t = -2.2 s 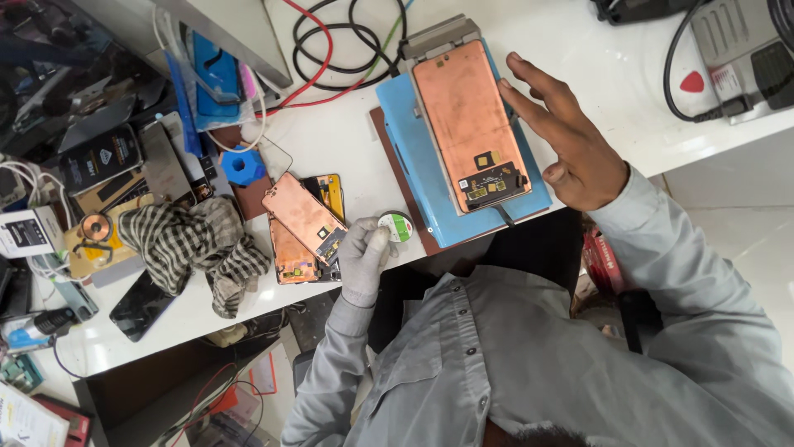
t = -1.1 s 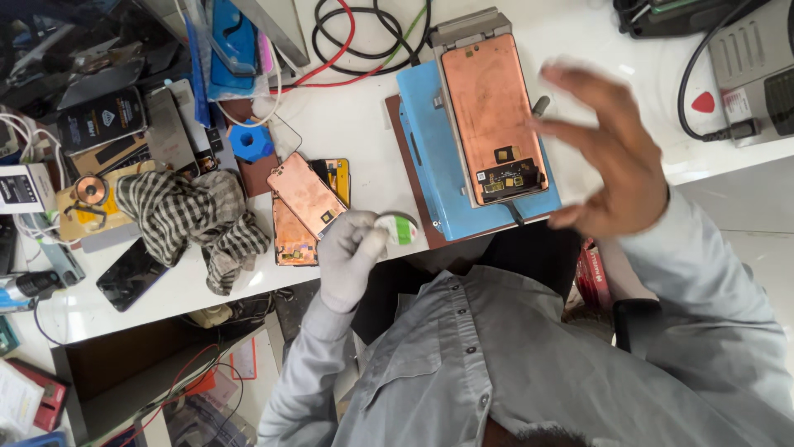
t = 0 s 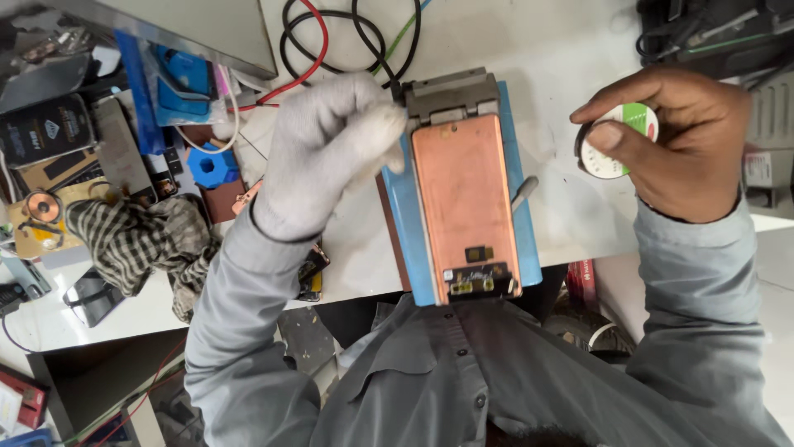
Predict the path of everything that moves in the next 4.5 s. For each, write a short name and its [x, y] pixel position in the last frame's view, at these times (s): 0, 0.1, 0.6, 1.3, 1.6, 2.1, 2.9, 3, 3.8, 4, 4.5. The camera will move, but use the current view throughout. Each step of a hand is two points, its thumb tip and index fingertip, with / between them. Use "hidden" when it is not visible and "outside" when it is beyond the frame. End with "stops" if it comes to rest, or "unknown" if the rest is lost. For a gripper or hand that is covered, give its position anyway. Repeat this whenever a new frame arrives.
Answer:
small wire spool with green and white label: [618, 139] [607, 132] [577, 150] [555, 76] [553, 40] [581, 81] [577, 133] [580, 131] [580, 146] [578, 145] [579, 134]
left hand: [391, 122]/[384, 147] [410, 86]/[381, 110] [411, 81]/[366, 110] [381, 57]/[366, 96] [376, 44]/[357, 85] [354, 169]/[360, 193] [367, 138]/[338, 70] [391, 115]/[380, 80] [436, 110]/[396, 115] [437, 110]/[395, 115] [410, 114]/[384, 122]
right hand: [590, 120]/[585, 111] [563, 122]/[557, 108] [550, 132]/[539, 114] [542, 57]/[528, 51] [547, 18]/[534, 20] [563, 48]/[555, 55] [524, 127]/[520, 113] [534, 124]/[528, 110] [540, 134]/[523, 124] [537, 131]/[521, 122] [531, 122]/[519, 112]

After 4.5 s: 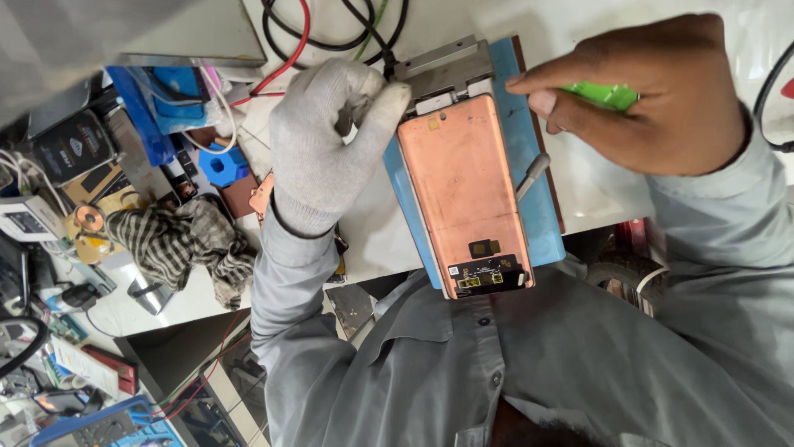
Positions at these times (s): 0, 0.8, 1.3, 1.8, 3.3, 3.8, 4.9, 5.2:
small wire spool with green and white label: [598, 97] [541, 19] [548, 22] [553, 30] [594, 72] hidden hidden [623, 295]
left hand: [399, 95]/[372, 107] [391, 155]/[385, 127] [392, 151]/[390, 126] [389, 148]/[387, 121] [388, 145]/[381, 131] [444, 304]/[407, 292] [459, 305]/[419, 298] [460, 301]/[420, 298]
right hand: [538, 88]/[523, 77] [503, 20]/[492, 25] [509, 22]/[498, 29] [513, 32]/[501, 33] [553, 71]/[547, 67] [579, 297]/[560, 286] [567, 283]/[559, 279] [585, 280]/[590, 265]

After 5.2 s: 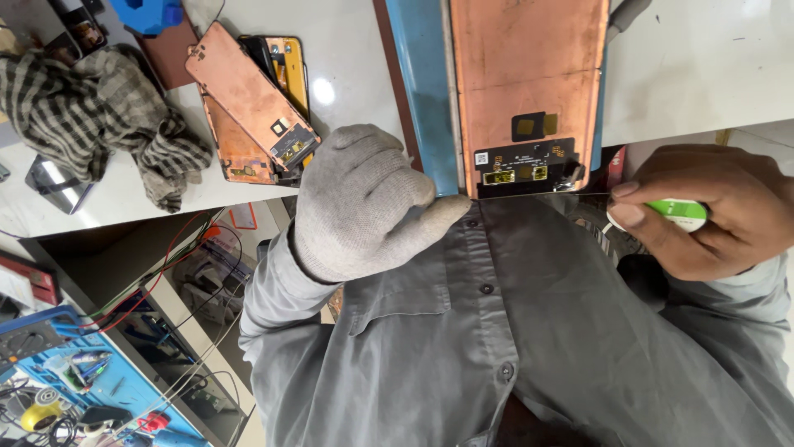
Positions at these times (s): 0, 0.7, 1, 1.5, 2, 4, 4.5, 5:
small wire spool with green and white label: [661, 215] [667, 211] [671, 207] [678, 205] [674, 204] [696, 200] stops
right hand: [615, 197]/[628, 177] [620, 190]/[640, 174] [628, 187]/[648, 173] [634, 188]/[658, 169] [630, 186]/[648, 168] [650, 178]/[668, 168] stops

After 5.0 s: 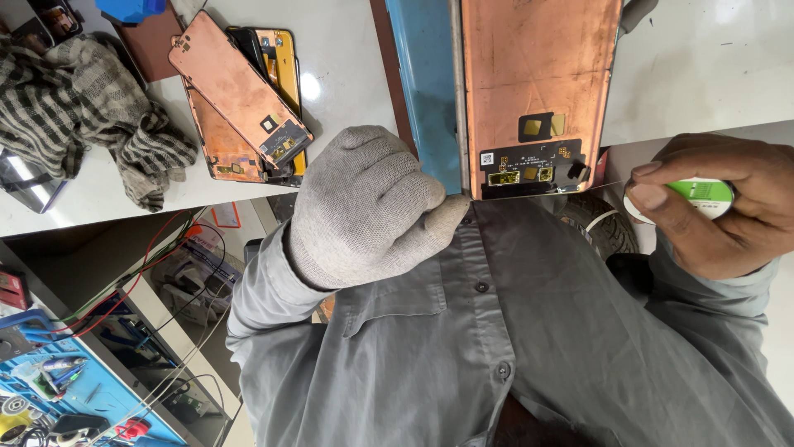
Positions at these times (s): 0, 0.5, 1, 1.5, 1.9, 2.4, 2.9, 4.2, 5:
small wire spool with green and white label: [684, 199] [683, 199] [682, 199] [681, 201] [679, 201] [673, 202] [675, 200] [690, 178] [691, 180]
left hand: [464, 203]/[428, 204] [463, 201]/[430, 198] [465, 199]/[429, 196] [464, 198]/[427, 197] [462, 197]/[425, 194] [458, 190]/[421, 189] [451, 192]/[420, 193] [460, 202]/[423, 200] [463, 201]/[424, 192]
right hand: [639, 177]/[660, 166] [639, 175]/[655, 163] [639, 177]/[656, 166] [635, 179]/[656, 168] [634, 180]/[653, 168] [628, 183]/[649, 170] [630, 181]/[655, 165] [650, 159]/[673, 140] [652, 166]/[670, 147]

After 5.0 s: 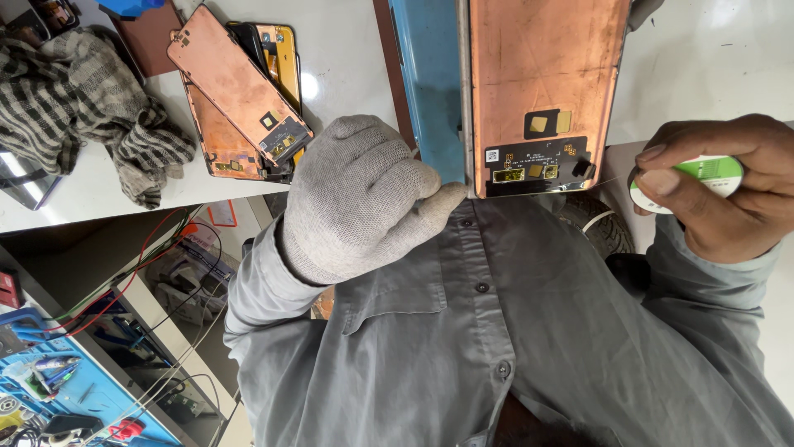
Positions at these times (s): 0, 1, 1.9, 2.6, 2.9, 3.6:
small wire spool with green and white label: [689, 181] [677, 192] [671, 200] [685, 200] [686, 202] [642, 224]
left hand: [464, 200]/[426, 190] [451, 189]/[414, 189] [445, 186]/[408, 185] [443, 196]/[407, 195] [449, 185]/[408, 182] [418, 163]/[372, 170]
right hand: [650, 166]/[668, 148] [640, 176]/[657, 159] [629, 189]/[645, 167] [640, 184]/[657, 168] [646, 186]/[663, 170] [600, 209]/[612, 192]

